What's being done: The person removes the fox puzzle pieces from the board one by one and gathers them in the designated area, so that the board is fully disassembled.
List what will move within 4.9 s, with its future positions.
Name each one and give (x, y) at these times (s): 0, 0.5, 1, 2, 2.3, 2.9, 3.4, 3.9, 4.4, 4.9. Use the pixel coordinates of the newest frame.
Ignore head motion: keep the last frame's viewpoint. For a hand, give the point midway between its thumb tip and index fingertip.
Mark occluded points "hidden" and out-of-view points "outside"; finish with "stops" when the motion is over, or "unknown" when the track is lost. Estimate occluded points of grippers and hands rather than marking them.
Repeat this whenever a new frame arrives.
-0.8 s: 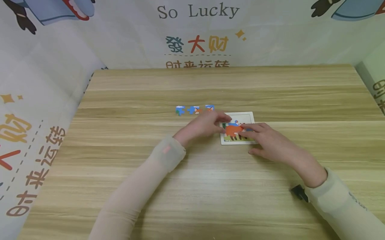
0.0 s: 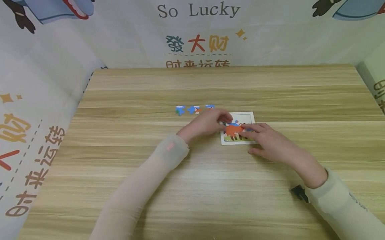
orange and blue puzzle piece with dark green edge: (229, 128) (229, 128) (229, 128) (229, 127) (228, 122) (218, 119) (195, 123) (177, 124) stops
left hand: (222, 125) (223, 126) (223, 126) (223, 125) (222, 121) (212, 115) (191, 119) (174, 119) (173, 119) (178, 115)

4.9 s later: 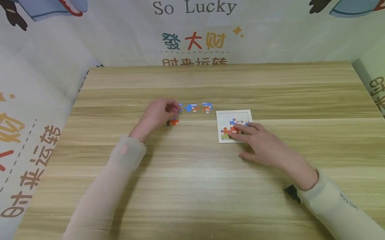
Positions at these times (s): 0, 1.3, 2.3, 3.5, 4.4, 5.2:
orange, blue and white fox-body puzzle piece: (234, 125) (234, 125) (228, 121) (187, 120) stops
left hand: (176, 114) (223, 122) (220, 115) (182, 115) (183, 114) (212, 115)

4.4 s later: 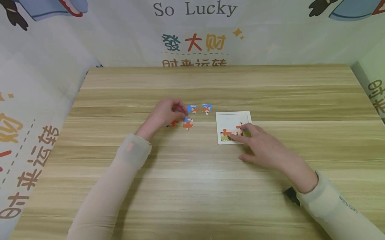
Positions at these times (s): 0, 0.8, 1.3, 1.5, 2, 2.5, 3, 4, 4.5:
white and orange puzzle piece with blue edge: (242, 127) (242, 127) (242, 127) (242, 127) (244, 125) (243, 123) (220, 113) (204, 122) hidden
left hand: (182, 115) (211, 117) (231, 119) (232, 124) (235, 123) (233, 119) (212, 110) (196, 117) (209, 121)

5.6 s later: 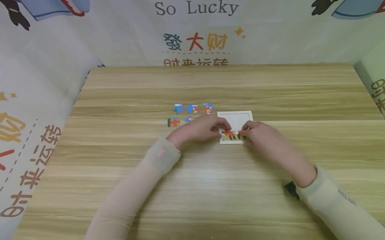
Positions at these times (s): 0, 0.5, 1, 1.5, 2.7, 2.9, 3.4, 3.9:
green corner puzzle piece with orange tab: (227, 136) (228, 136) (228, 137) (229, 135) (173, 141) stops
left hand: (219, 132) (218, 133) (222, 133) (225, 131) (171, 131) (170, 132) (170, 133) (193, 132)
right hand: (235, 138) (234, 151) unknown

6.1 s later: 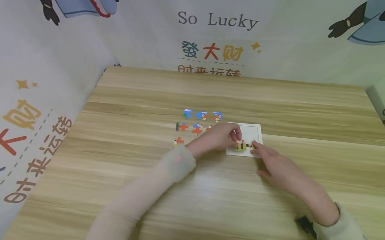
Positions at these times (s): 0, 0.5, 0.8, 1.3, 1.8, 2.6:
green puzzle piece with dark fox legs: (241, 146) (204, 140) (197, 143) (195, 144) stops
left hand: (229, 142) (196, 135) (190, 138) (189, 141) (216, 139) (248, 146)

